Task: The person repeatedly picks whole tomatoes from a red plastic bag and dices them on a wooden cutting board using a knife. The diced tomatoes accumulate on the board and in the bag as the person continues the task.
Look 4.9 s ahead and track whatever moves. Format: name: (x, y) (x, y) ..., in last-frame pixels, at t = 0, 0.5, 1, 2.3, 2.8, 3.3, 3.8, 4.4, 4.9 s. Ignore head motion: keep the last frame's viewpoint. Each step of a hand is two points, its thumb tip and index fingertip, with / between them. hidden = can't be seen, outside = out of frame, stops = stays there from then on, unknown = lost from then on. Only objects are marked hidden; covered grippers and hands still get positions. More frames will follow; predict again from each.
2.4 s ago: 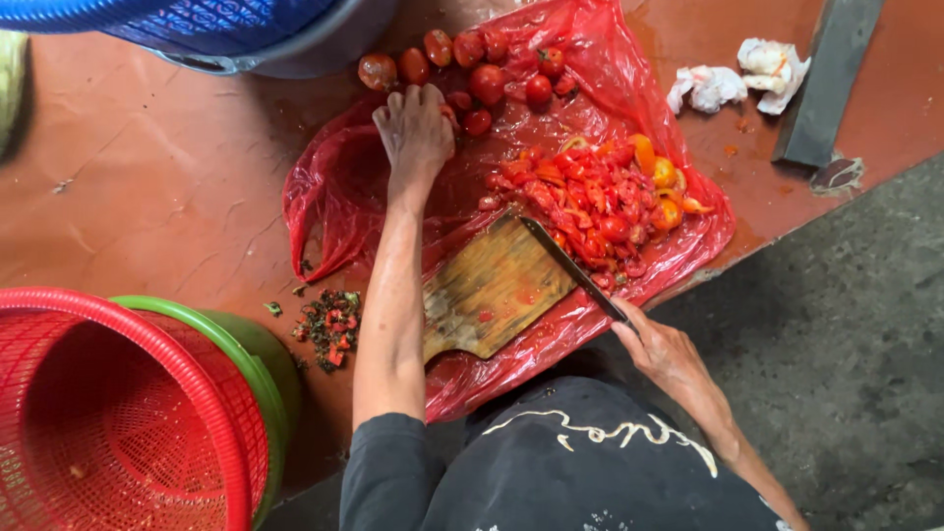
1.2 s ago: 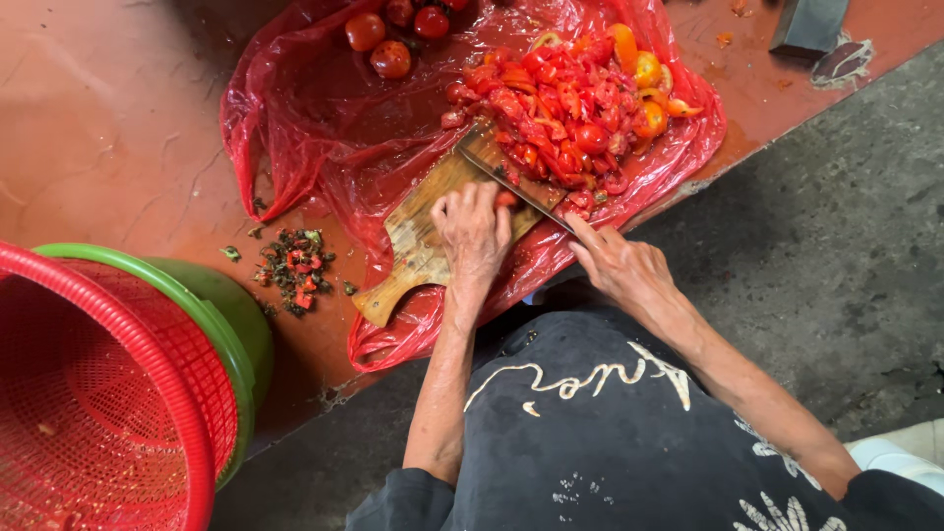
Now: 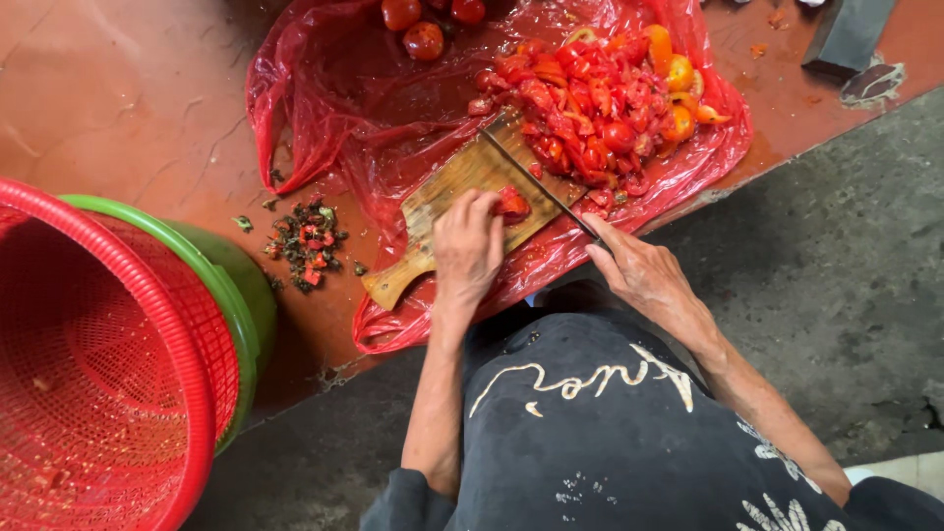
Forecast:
kitchen knife: (540, 186) (528, 201) (508, 181) (547, 230) (545, 215) (564, 227) (564, 225) (574, 178) (513, 205)
left hand: (497, 216)/(491, 195) (509, 209)/(504, 194) (521, 205)/(512, 191) (495, 215)/(491, 199) (495, 219)/(489, 202) (497, 216)/(491, 203) (511, 226)/(502, 212) stops
right hand: (590, 255)/(587, 212) (587, 263)/(582, 224) (564, 241)/(556, 204) (605, 290)/(596, 250) (603, 273)/(595, 233) (631, 293)/(623, 254) (622, 286)/(615, 246) (633, 252)/(629, 210) (575, 264)/(565, 230)

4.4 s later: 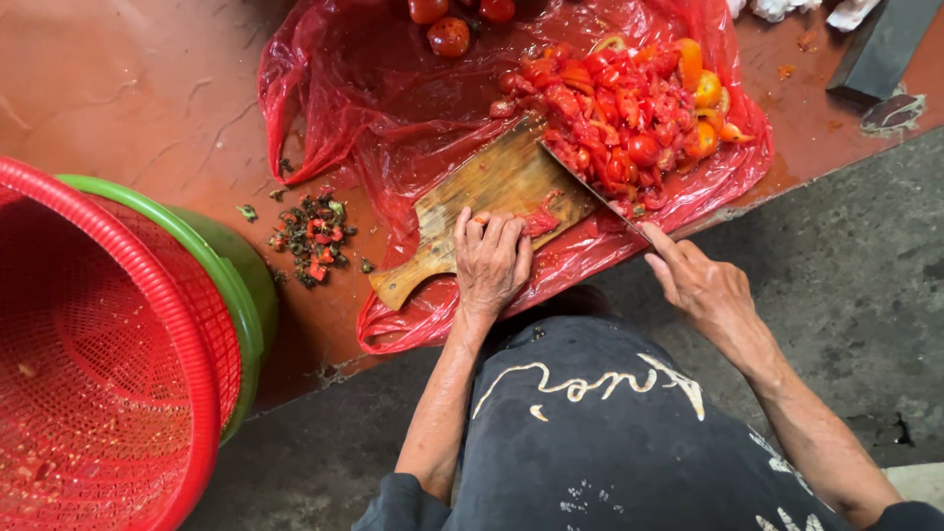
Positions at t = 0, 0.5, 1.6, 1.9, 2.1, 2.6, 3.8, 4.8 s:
kitchen knife: (590, 187) (526, 211) (602, 186) (584, 211) (569, 212) (576, 183) (551, 202) (577, 208)
round dark red tomato: (497, 9) (497, 9) (497, 9) (535, 4) (534, 13) (542, 196) (542, 210) (523, 194)
left hand: (524, 237)/(520, 224) (521, 235)/(519, 224) (550, 169)/(530, 142) (534, 23)/outside (543, 22)/outside (545, 206)/(536, 180) (533, 225)/(526, 205) (532, 205)/(527, 191)
right hand: (646, 265)/(645, 223) (586, 273)/(579, 239) (658, 263)/(658, 222) (637, 285)/(633, 242) (631, 275)/(632, 234) (622, 255)/(621, 215) (605, 266)/(602, 226) (634, 275)/(629, 234)

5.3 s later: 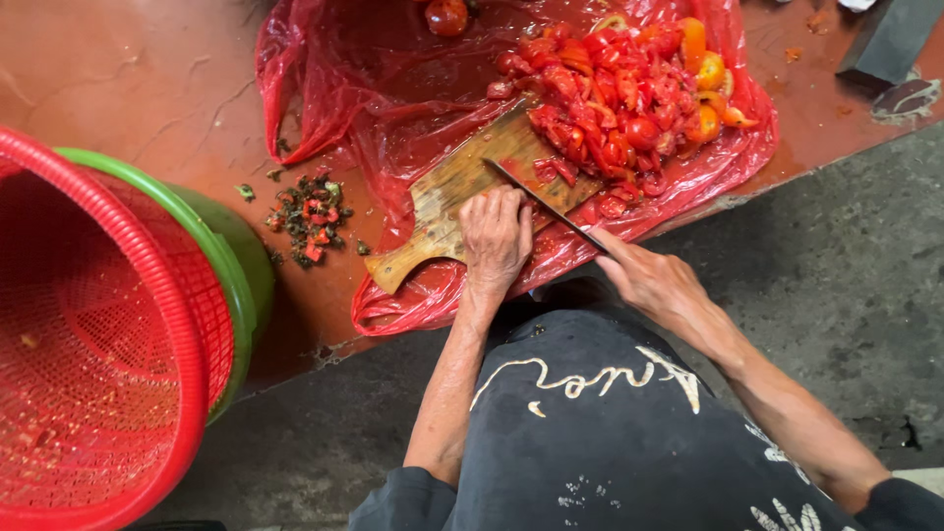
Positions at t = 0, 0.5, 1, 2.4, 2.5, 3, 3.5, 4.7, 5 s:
kitchen knife: (543, 204) (552, 234) (591, 193) (530, 181) (536, 187) (598, 221) (533, 186) (587, 210) (575, 229)
round orange-red tomato: (447, 16) (447, 16) (462, 27) (535, 192) (538, 194) (538, 192) (536, 203) stops
left hand: (526, 209)/(521, 197) (472, 204)/(469, 180) (464, 54)/(451, 21) (540, 211)/(528, 191) (539, 208)/(528, 189) (535, 214)/(527, 191) (531, 213)/(527, 191) (538, 208)/(527, 185) (527, 206)/(519, 183)
right hand: (602, 266)/(594, 226) (605, 288)/(599, 249) (643, 264)/(642, 223) (592, 256)/(590, 215) (598, 259)/(595, 217) (652, 292)/(650, 250) (587, 251)/(585, 211) (638, 285)/(633, 244) (629, 299)/(628, 258)

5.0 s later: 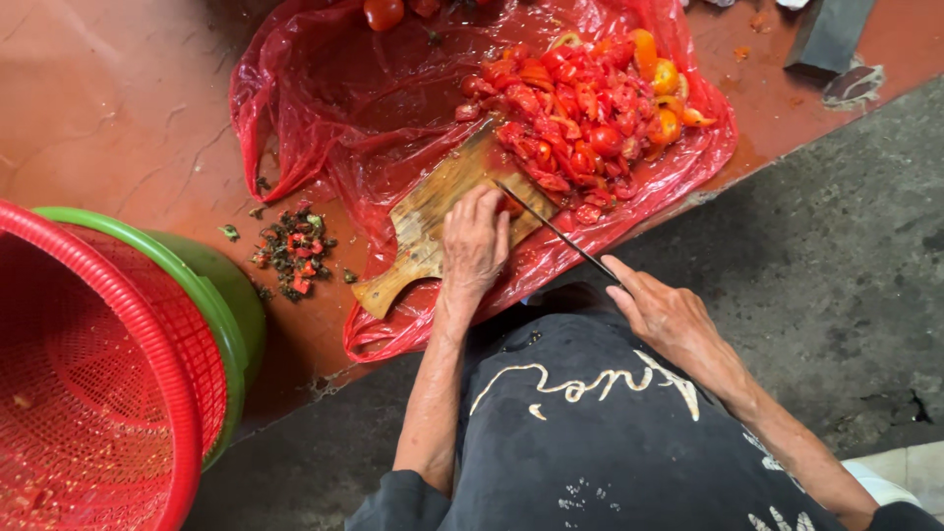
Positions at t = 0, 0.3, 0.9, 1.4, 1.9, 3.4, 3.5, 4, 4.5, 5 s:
kitchen knife: (555, 230) (516, 189) (505, 192) (507, 194) (538, 188) (546, 192) (546, 187) (528, 175) (527, 174) (508, 184)
small bruised tomato: (425, 6) (425, 6) (425, 6) (425, 6) (425, 6) (436, 37) (432, 75) (496, 198) (490, 197) (486, 191)
left hand: (507, 211)/(497, 189) (511, 213)/(500, 194) (505, 214)/(500, 199) (507, 212)/(500, 199) (449, 126)/(446, 122) (445, 40)/(443, 29) (447, 79)/(444, 62) (478, 183)/(484, 174) (379, 206)/(379, 194) (475, 197)/(470, 178)
right hand: (613, 294)/(608, 254) (575, 256)/(568, 216) (562, 248)/(555, 211) (563, 257)/(558, 222) (591, 256)/(589, 217) (597, 253)/(597, 218) (596, 248)/(597, 215) (582, 236)/(578, 208) (580, 236)/(577, 207) (564, 250)/(561, 214)

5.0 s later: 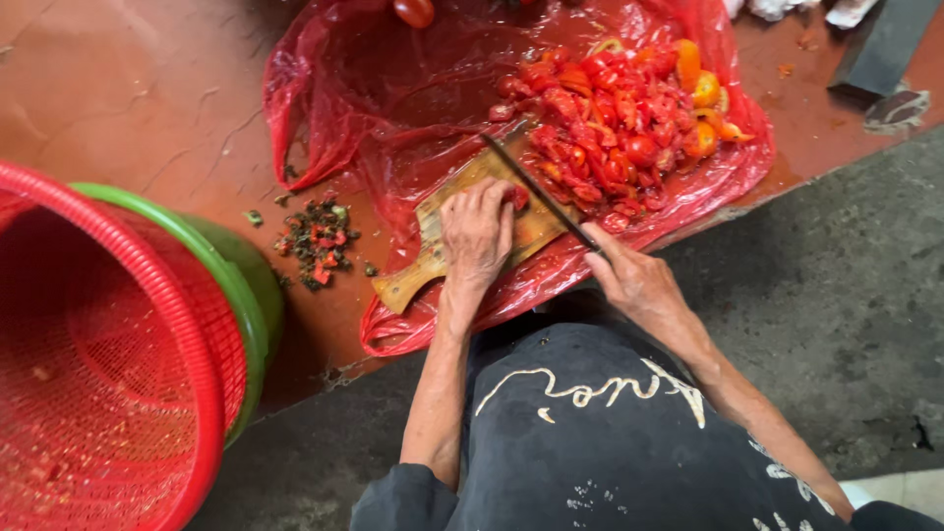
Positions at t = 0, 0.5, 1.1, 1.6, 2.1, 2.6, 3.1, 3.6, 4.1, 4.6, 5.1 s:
kitchen knife: (538, 192) (552, 215) (526, 193) (580, 200) (557, 235) (593, 200) (562, 190) (529, 181) (575, 224) (578, 243) (569, 223)
oval red tomato: (415, 10) (415, 10) (415, 10) (415, 10) (415, 10) (489, 17) (543, 202) (537, 200) (541, 194) (538, 199) (531, 198)
left hand: (505, 202)/(502, 182) (511, 200)/(505, 186) (508, 208)/(505, 195) (502, 205)/(505, 196) (460, 113)/(456, 96) (483, 45)/(478, 15) (536, 216)/(528, 187) stops
right hand: (590, 261)/(589, 225) (611, 279)/(608, 238) (578, 266)/(575, 228) (621, 276)/(625, 236) (613, 297)/(612, 258) (632, 274)/(636, 242) (602, 262)/(604, 226) (576, 249)/(580, 210) (616, 290)/(613, 250) (622, 308)/(622, 268) (620, 280)/(619, 242)

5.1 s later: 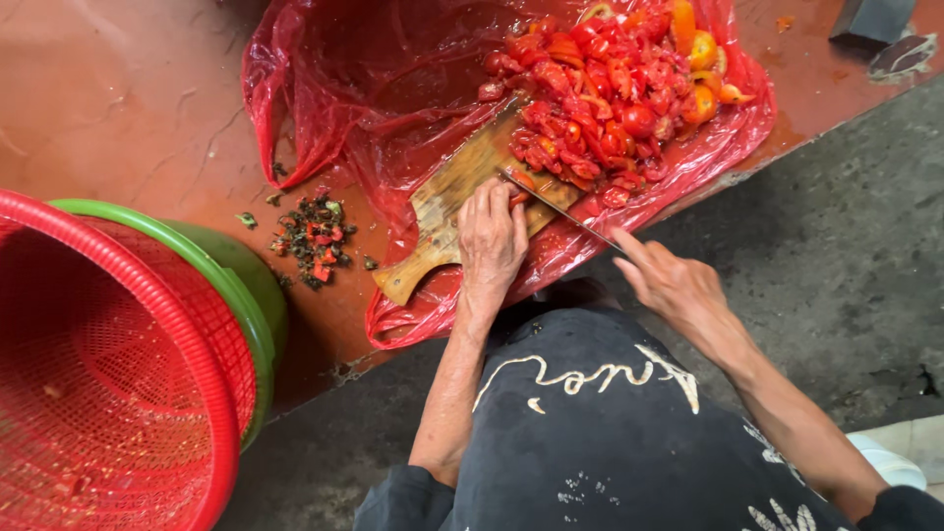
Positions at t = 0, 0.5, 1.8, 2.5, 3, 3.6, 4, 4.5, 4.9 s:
kitchen knife: (561, 211) (529, 205) (513, 190) (555, 226) (502, 177) (580, 178) (567, 203) (557, 195) (568, 183)
oval red tomato: (515, 193) (508, 211) (494, 202) (495, 199) (490, 196) (520, 194) hidden hidden hidden
left hand: (518, 205)/(511, 185) (508, 213)/(497, 195) (502, 206)/(490, 186) (498, 205)/(490, 189) (497, 202)/(488, 189) (477, 108)/(474, 97) outside (347, 164)/(342, 157) (408, 155)/(405, 158)
right hand: (617, 266)/(613, 228) (592, 266)/(587, 227) (581, 256)/(573, 220) (619, 285)/(611, 244) (562, 243)/(558, 208) (639, 248)/(634, 207) (628, 261)/(628, 222) (622, 255)/(618, 214) (628, 247)/(622, 211)

